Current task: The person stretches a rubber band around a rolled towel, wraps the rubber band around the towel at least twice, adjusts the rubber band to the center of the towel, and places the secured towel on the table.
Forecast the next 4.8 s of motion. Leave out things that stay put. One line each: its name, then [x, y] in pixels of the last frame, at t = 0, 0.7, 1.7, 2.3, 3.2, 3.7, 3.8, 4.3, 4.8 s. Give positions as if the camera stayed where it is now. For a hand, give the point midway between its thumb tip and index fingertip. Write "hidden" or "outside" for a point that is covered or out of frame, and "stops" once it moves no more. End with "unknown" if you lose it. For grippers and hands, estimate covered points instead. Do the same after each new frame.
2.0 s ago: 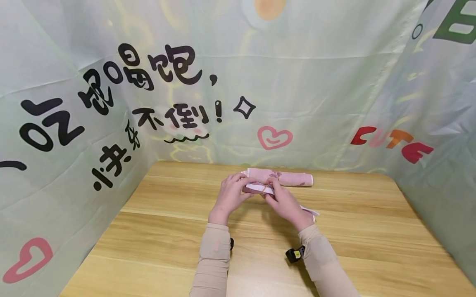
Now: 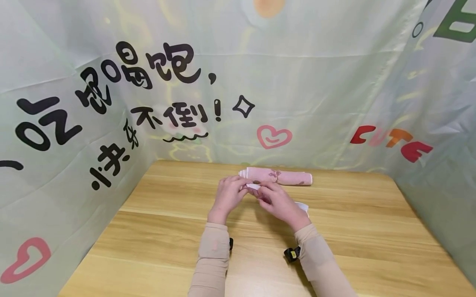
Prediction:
right hand: [263, 199] [266, 199] [269, 191] [273, 192] [268, 194] [269, 200] [270, 200] [268, 194] [272, 192]

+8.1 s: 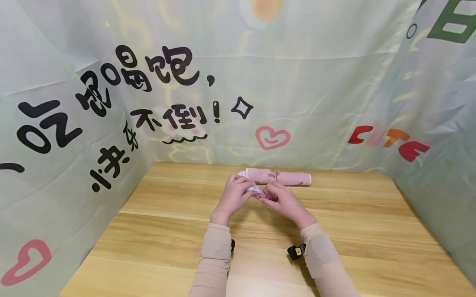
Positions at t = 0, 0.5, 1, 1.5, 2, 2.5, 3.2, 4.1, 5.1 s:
left hand: [261, 191] [256, 188] [252, 186] [253, 184] [257, 185] [256, 186] stops

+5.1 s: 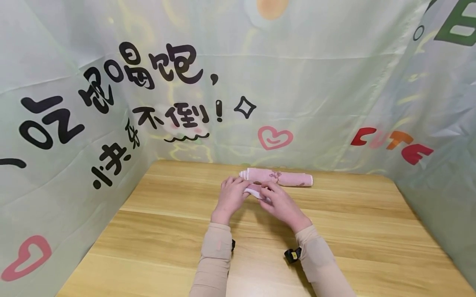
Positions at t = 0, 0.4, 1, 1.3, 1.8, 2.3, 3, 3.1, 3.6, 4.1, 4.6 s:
left hand: [256, 188] [257, 188] [255, 185] [259, 183] [254, 180] [254, 181] [267, 186] [266, 185] [264, 188] [259, 189] [258, 189]
right hand: [265, 200] [267, 201] [267, 192] [272, 189] [277, 187] [276, 189] [276, 188] [275, 189] [270, 194] [267, 195] [263, 201]

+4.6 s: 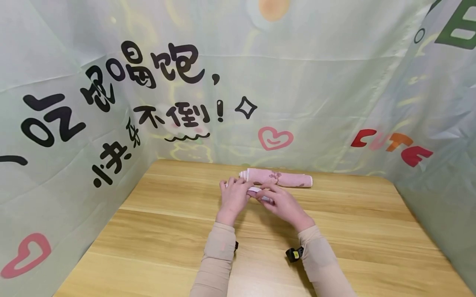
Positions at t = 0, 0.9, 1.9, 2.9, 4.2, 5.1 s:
right hand: [263, 201] [270, 200] [273, 191] [274, 192] [270, 202] [269, 191]

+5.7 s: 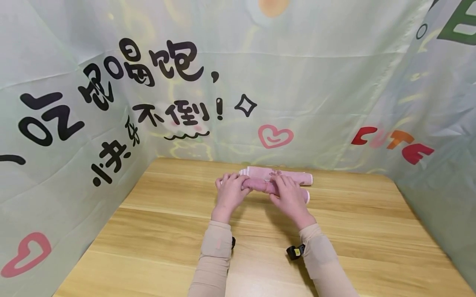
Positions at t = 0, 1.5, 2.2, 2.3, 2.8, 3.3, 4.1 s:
right hand: [275, 187] [268, 191] [268, 194] [271, 194] [271, 195] [271, 191] [275, 189]

